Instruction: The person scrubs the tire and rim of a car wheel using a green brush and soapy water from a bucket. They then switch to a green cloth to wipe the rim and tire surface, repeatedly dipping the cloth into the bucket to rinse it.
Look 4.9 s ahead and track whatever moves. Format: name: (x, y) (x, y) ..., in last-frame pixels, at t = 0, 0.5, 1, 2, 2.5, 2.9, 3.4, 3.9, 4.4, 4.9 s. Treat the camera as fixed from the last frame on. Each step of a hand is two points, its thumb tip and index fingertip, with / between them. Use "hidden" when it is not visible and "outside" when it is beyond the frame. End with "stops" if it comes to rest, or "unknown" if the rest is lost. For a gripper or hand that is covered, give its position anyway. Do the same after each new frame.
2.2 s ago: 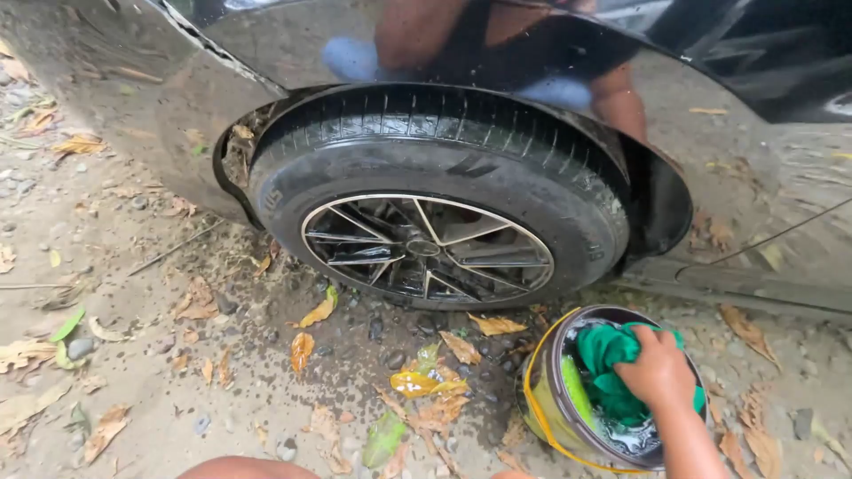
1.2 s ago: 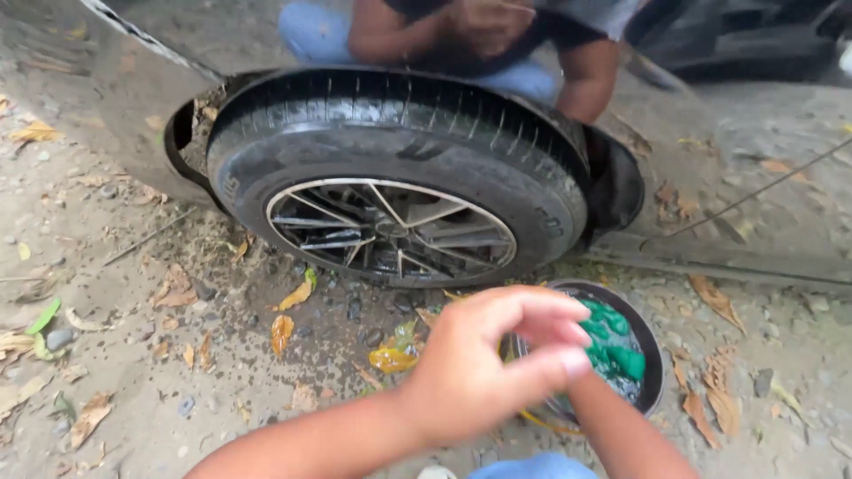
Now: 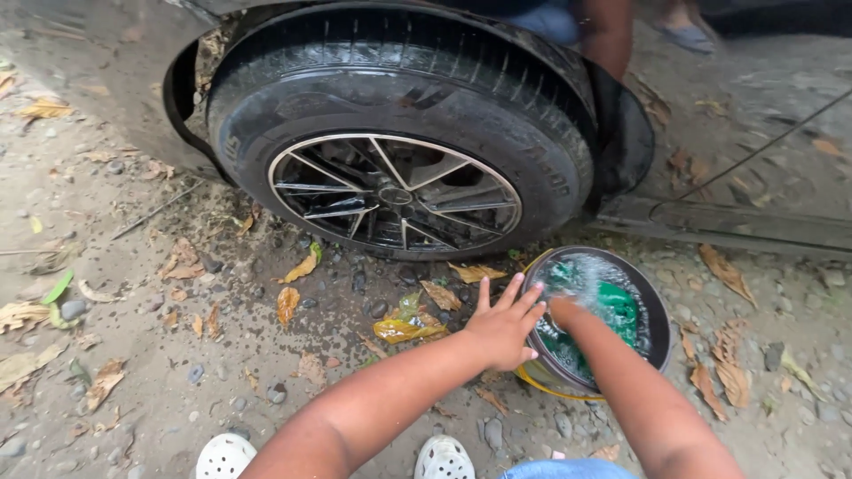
yellow bucket with gray rim: (592, 325) (592, 325) (589, 323) (579, 322) (544, 318) (479, 306) (440, 333) (396, 342) (379, 346) (379, 346)
green scrub brush: hidden (607, 306) (552, 295) (616, 285) (612, 299) (554, 290) (488, 308) (390, 332) (374, 328) (386, 308)
left hand: (538, 350)/(541, 305) (543, 329)/(548, 286) (560, 342)/(549, 337) (526, 300)/(514, 292) (489, 294)/(484, 290) (422, 274)/(420, 267) (380, 321)/(382, 315) (333, 327)/(335, 314) (328, 321)/(321, 300) (329, 330)/(325, 291)
right hand: (551, 305)/(555, 299) (652, 310)/(628, 281) (560, 307)/(565, 301) (597, 309)/(628, 273) (596, 312)/(600, 294) (530, 299)/(535, 281) (477, 324)/(490, 295) (412, 359)/(409, 316) (389, 346)/(384, 303) (388, 339)/(399, 298)

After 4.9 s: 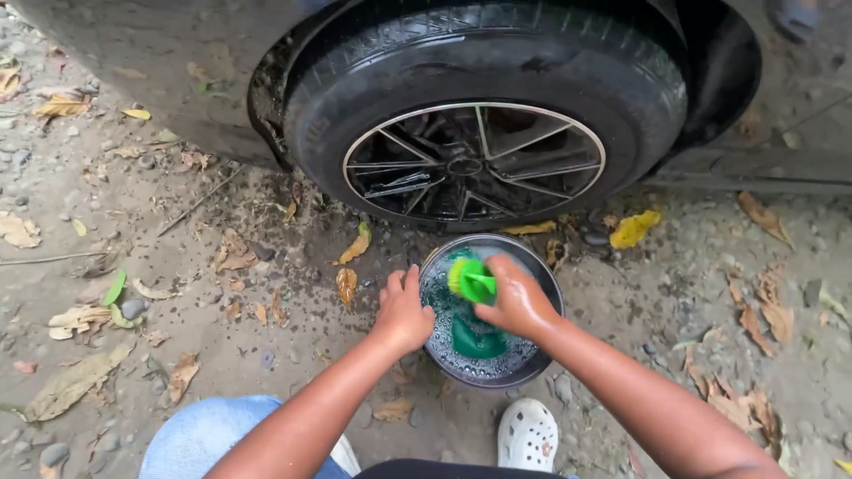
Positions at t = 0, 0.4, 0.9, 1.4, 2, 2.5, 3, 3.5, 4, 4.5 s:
green scrub brush: (473, 281) (550, 76) (515, 103) (538, 50) (518, 50) (426, 56) (376, 68) (473, 43) (413, 40) (291, 99)
left hand: (426, 307)/(411, 270) (406, 247)/(378, 207) (392, 233)/(360, 196) (346, 184)/(308, 152) (324, 192)/(290, 177) (352, 162)/(330, 131) (308, 148)/(302, 122) (264, 149)/(267, 127) (236, 149)/(247, 125) (195, 153)/(210, 130)
right hand: (478, 310)/(484, 270) (494, 114)/(522, 72) (482, 129)/(505, 84) (507, 101)/(543, 27) (478, 102)/(541, 37) (418, 109)/(440, 38) (390, 117)/(378, 54) (447, 102)/(478, 20) (393, 100)/(393, 34) (326, 136)/(293, 85)

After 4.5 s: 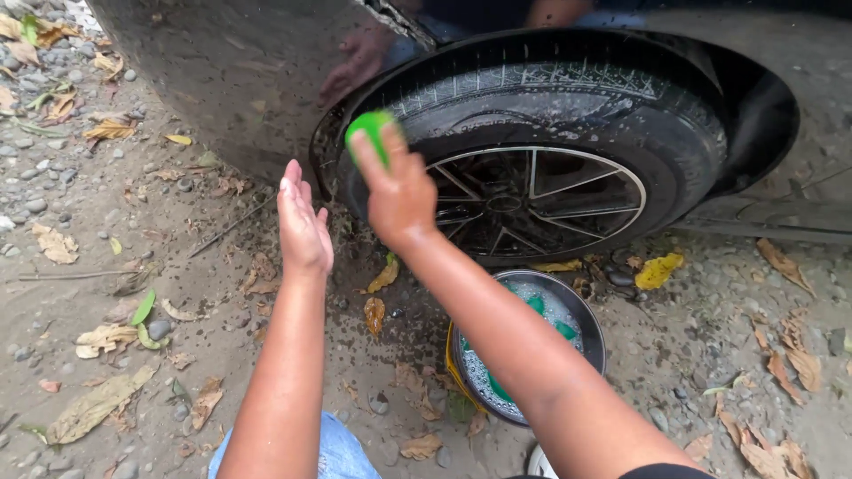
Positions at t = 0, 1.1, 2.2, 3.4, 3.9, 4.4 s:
green scrub brush: (371, 140) (696, 124) (715, 197) (716, 218) (713, 212) (712, 190)
left hand: (280, 185)/(287, 164) (358, 196)/(351, 168) (534, 110)/(512, 67) (538, 113)/(521, 65) (549, 104)/(526, 62) (550, 103)/(532, 61)
right hand: (397, 174)/(379, 129) (672, 143)/(747, 105) (692, 193)/(758, 197) (711, 205)/(745, 197) (712, 212)/(734, 210) (681, 193)/(734, 182)

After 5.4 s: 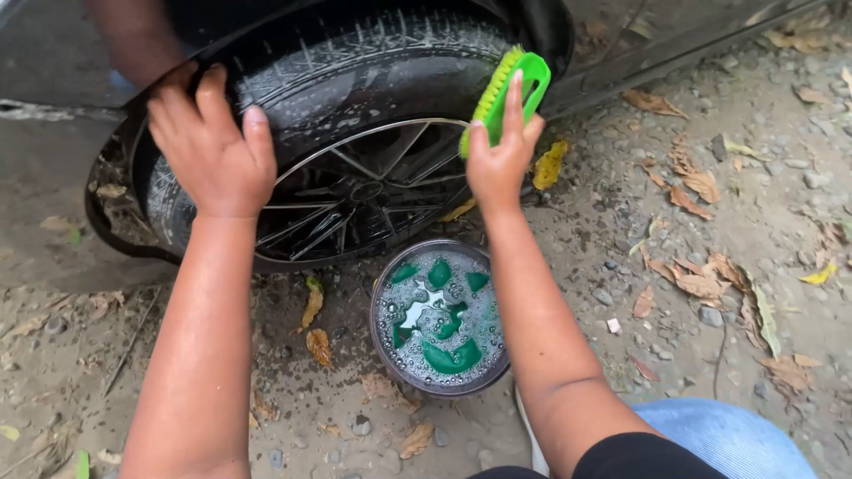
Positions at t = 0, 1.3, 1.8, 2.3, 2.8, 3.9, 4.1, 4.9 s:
yellow bucket with gray rim: (442, 318) (442, 318) (442, 318) (442, 318) (442, 318) (393, 344) (390, 342) (392, 336)
green scrub brush: (507, 101) (549, 111) (543, 108) (510, 170) (433, 309) (413, 179) (476, 138) (515, 144)
left hand: (253, 108)/(221, 73) (260, 108)/(219, 72) (262, 107)/(219, 71) (254, 112)/(214, 77) (389, 281)/(360, 272) (335, 353)/(309, 319) (327, 349)/(307, 308) (324, 349)/(312, 308)
right hand: (484, 126)/(527, 82) (550, 117)/(554, 100) (543, 126)/(547, 106) (512, 168)/(527, 149) (457, 319)/(434, 280) (396, 221)/(426, 150) (459, 149)/(489, 121) (512, 149)/(534, 130)

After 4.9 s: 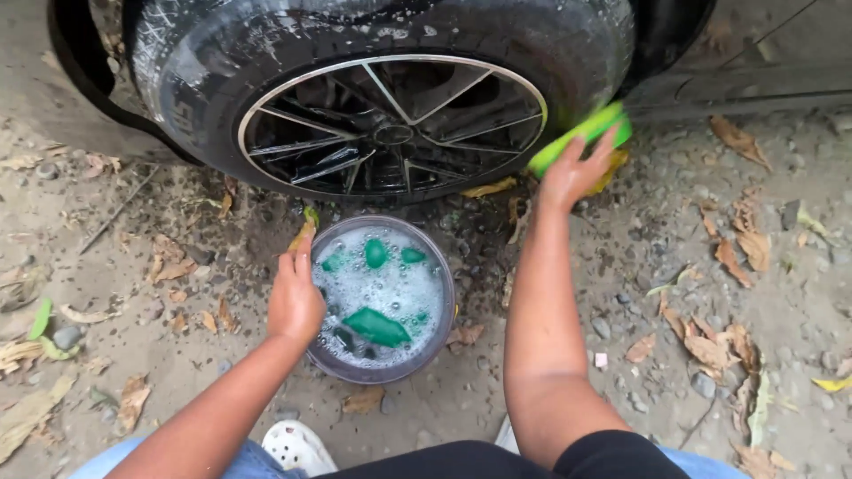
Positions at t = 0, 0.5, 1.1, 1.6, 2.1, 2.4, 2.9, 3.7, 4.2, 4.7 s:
yellow bucket with gray rim: (378, 299) (376, 301) (375, 309) (368, 311) (370, 312) (369, 316) (362, 326) (328, 344) (330, 338) (345, 344)
green scrub brush: (580, 140) (519, 186) (540, 154) (457, 90) (389, 79) (292, 26) (155, 141) (176, 172) (261, 191) (242, 185)
left hand: (304, 287)/(305, 241) (303, 284)/(302, 242) (306, 285)/(305, 244) (304, 285)/(303, 242) (301, 287)/(303, 245) (307, 287)/(310, 245) (286, 309)/(295, 270) (260, 341)/(258, 310) (262, 333)/(260, 303) (273, 348)/(262, 320)
right hand: (575, 144)/(608, 131) (536, 167)/(535, 170) (554, 147)/(564, 151) (424, 116)/(474, 81) (376, 121)/(384, 54) (260, 63)/(268, 27) (204, 153)/(153, 128) (204, 175)/(187, 172) (242, 207)/(236, 205) (243, 196)/(228, 189)

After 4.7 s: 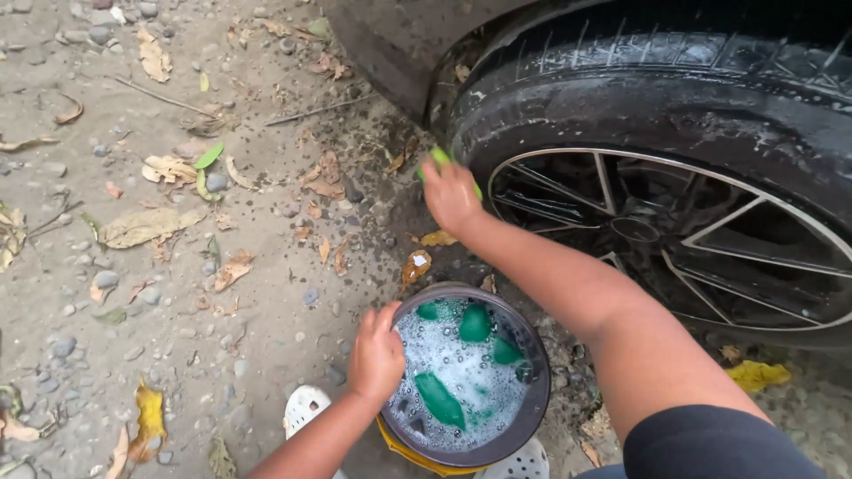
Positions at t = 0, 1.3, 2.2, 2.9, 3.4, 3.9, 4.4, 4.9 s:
yellow bucket with gray rim: (461, 375) (462, 361) (470, 357) stops
green scrub brush: (445, 169) (467, 183) (540, 277) (568, 311) (549, 277) (666, 318) (594, 282) (776, 330)
left hand: (392, 329)/(397, 299) (391, 317)/(396, 290) (412, 319)/(397, 281) (523, 304)/(515, 314) (522, 284)/(494, 257) (426, 283)/(414, 280) stops
right hand: (438, 178)/(431, 165) (482, 209)/(473, 201) (553, 298)/(542, 281) (568, 316)/(578, 295) (543, 304)/(573, 288) (670, 311)/(662, 310) (635, 292)/(627, 287) (807, 345)/(824, 363)

